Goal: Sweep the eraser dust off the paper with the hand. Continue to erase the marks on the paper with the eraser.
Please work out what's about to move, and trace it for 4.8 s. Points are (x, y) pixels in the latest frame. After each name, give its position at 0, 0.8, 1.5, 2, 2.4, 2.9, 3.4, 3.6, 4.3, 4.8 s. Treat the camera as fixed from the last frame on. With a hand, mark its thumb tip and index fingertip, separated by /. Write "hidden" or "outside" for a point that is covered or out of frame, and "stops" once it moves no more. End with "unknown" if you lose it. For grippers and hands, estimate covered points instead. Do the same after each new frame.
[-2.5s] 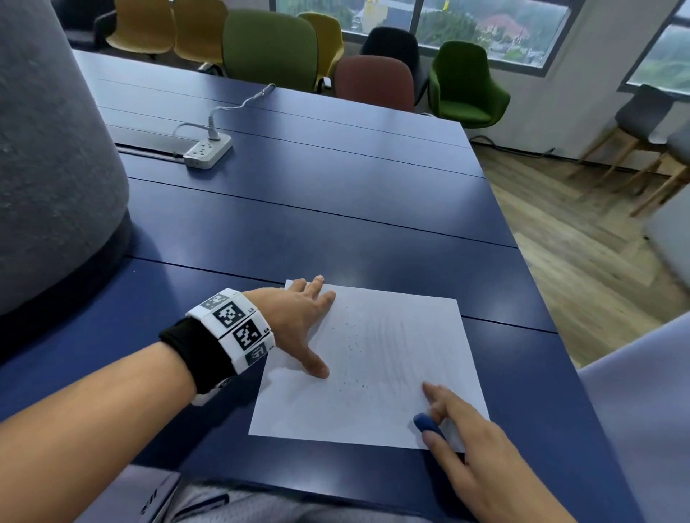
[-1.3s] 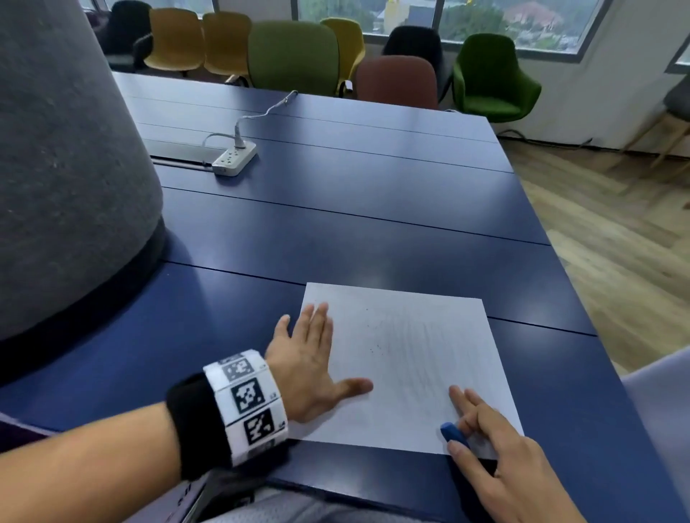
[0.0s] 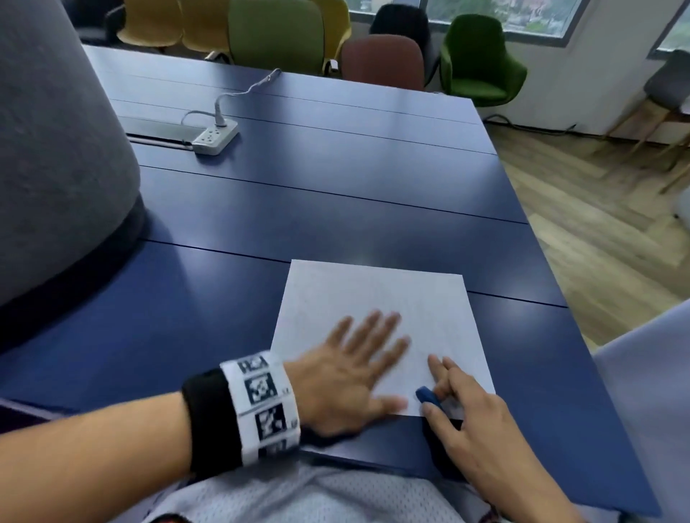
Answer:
small blue eraser: (428, 397) (427, 394) (384, 277) (378, 276) (377, 297) (381, 279) (379, 295) (379, 301) (380, 334) (382, 321)
left hand: (406, 399)/(400, 333) (354, 338)/(343, 285) (360, 353)/(356, 266) stops
right hand: (422, 405)/(422, 382) (423, 396)/(435, 396) (384, 278)/(394, 279) (377, 282)/(390, 281) (379, 300)/(387, 295) (379, 286)/(391, 283) (381, 298)/(392, 295) (383, 308)/(392, 304) (385, 338)/(389, 333) (388, 328)/(392, 323)

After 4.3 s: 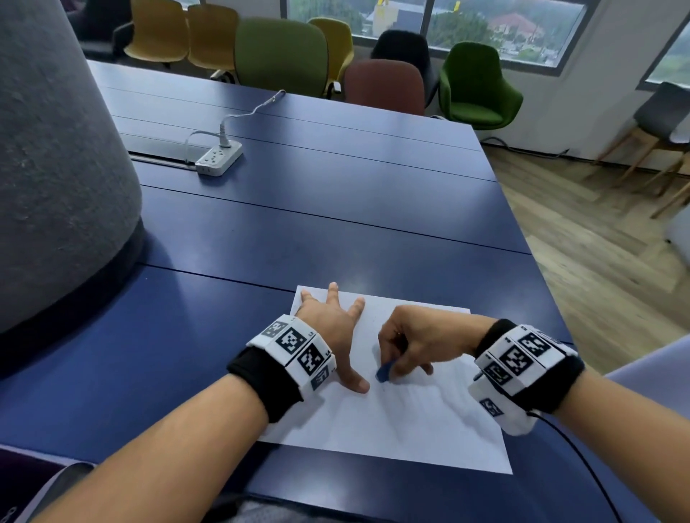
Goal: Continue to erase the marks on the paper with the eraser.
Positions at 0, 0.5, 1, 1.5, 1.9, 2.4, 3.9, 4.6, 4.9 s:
small blue eraser: (384, 372) (386, 358) (392, 402) (390, 423) (379, 401) (396, 316) (380, 354) (382, 336) (390, 330)
right hand: (390, 377)/(393, 371) (392, 366)/(397, 361) (396, 406)/(395, 399) (397, 423)/(393, 416) (384, 404)/(389, 398) (400, 317)/(398, 312) (384, 361)/(388, 354) (389, 337)/(392, 333) (396, 334)/(399, 329)

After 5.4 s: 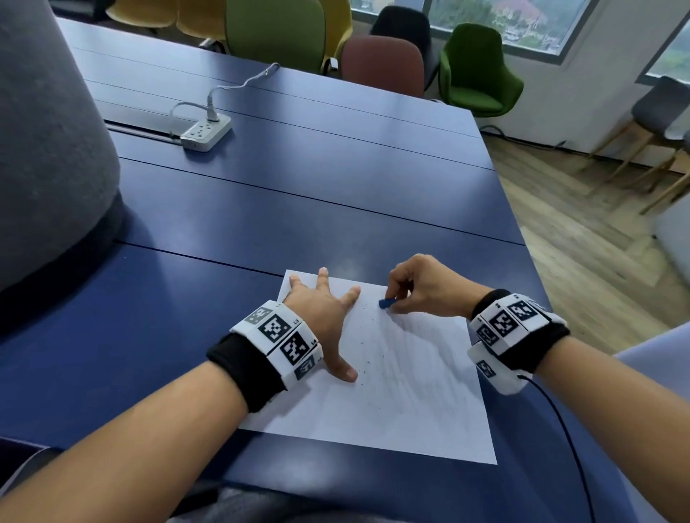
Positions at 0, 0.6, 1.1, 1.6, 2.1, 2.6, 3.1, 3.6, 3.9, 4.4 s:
small blue eraser: (386, 303) (385, 320) (384, 338) (387, 361) (380, 350) (386, 397) (385, 380) (395, 376) (401, 388) (388, 340)
right hand: (389, 312)/(393, 306) (388, 328)/(394, 323) (391, 344)/(392, 338) (393, 370)/(395, 363) (386, 358)/(390, 351) (395, 401)/(394, 397) (393, 388)/(387, 382) (405, 381)/(402, 375) (410, 394)/(406, 386) (396, 345)/(398, 338)

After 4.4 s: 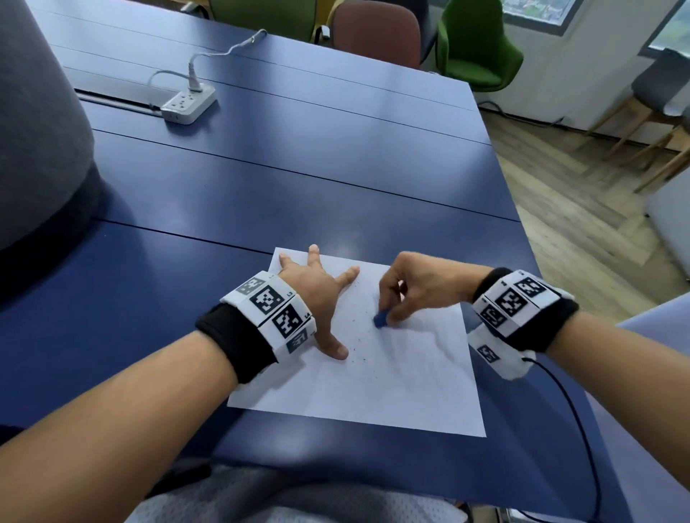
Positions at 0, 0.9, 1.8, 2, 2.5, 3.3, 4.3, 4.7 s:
small blue eraser: (381, 318) (380, 295) (383, 319) (385, 318) (396, 363) (381, 332) (437, 392) (437, 411)
left hand: (348, 357)/(356, 261) (347, 360)/(357, 262) (345, 358)/(355, 262) (346, 360)/(356, 263) (346, 358)/(356, 262) (347, 358)/(356, 260) (345, 362)/(353, 265) (344, 312)/(313, 266)
right hand: (389, 323)/(390, 316) (385, 304)/(389, 297) (391, 329)/(394, 321) (392, 326)/(394, 319) (403, 371)/(404, 365) (384, 341)/(388, 334) (431, 402)/(436, 400) (430, 419)/(432, 416)

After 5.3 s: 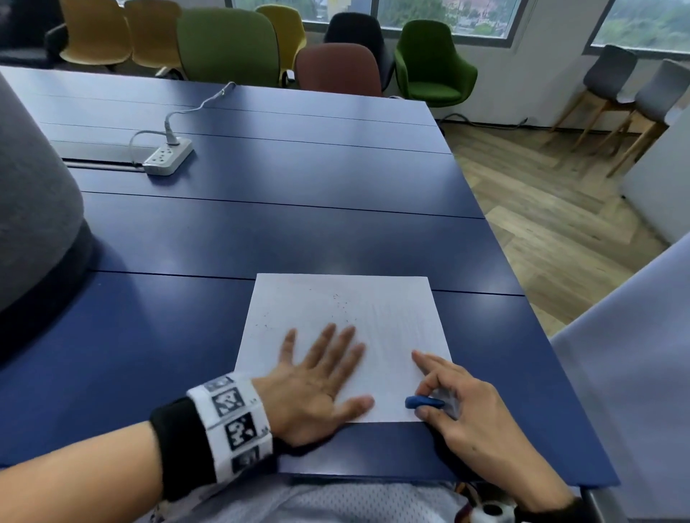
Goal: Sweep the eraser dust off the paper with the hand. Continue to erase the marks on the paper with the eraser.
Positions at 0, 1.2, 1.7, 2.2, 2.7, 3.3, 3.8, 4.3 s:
small blue eraser: (423, 402) (424, 403) (424, 403) (423, 403) (424, 396) (341, 309) (347, 356) (352, 366)
left hand: (376, 405)/(365, 342) (345, 331)/(322, 287) (374, 345)/(356, 297) (378, 408)/(373, 345) (322, 334)/(322, 286) (315, 377)/(331, 278) stops
right hand: (417, 412)/(419, 408) (417, 417)/(420, 411) (416, 418)/(418, 406) (418, 418)/(422, 412) (424, 411)/(423, 406) (341, 314)/(343, 311) (357, 360)/(354, 358) (363, 370)/(361, 365)

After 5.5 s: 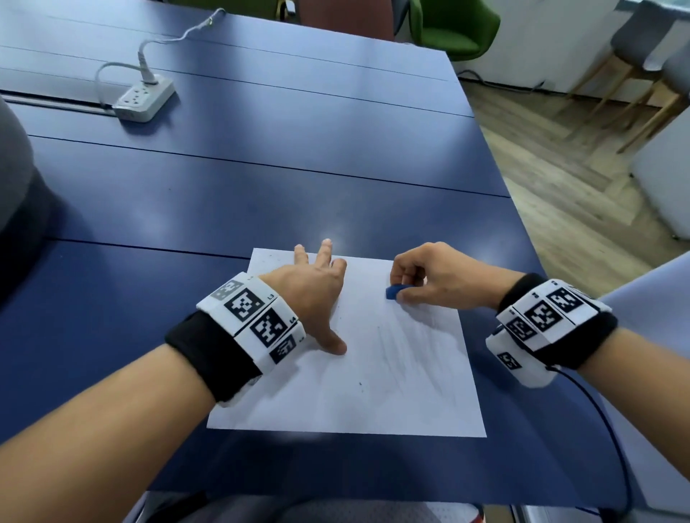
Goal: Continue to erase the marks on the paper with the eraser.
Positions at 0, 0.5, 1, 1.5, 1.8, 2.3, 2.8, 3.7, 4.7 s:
small blue eraser: (396, 291) (384, 269) (368, 268) (376, 294) (382, 312) (377, 302) (383, 312) (391, 357) (378, 271)
left hand: (339, 357)/(338, 268) (338, 354)/(359, 264) (340, 351)/(361, 257) (340, 352)/(359, 260) (340, 351)/(359, 260) (341, 352)/(358, 260) (340, 352)/(357, 261) (340, 352)/(357, 260) (342, 352)/(369, 264)
right hand: (393, 296)/(400, 291) (385, 269)/(380, 260) (374, 271)/(364, 273) (385, 294)/(371, 295) (393, 314)/(380, 316) (392, 302)/(383, 303) (395, 319)/(387, 318) (402, 364)/(398, 361) (381, 276)/(381, 275)

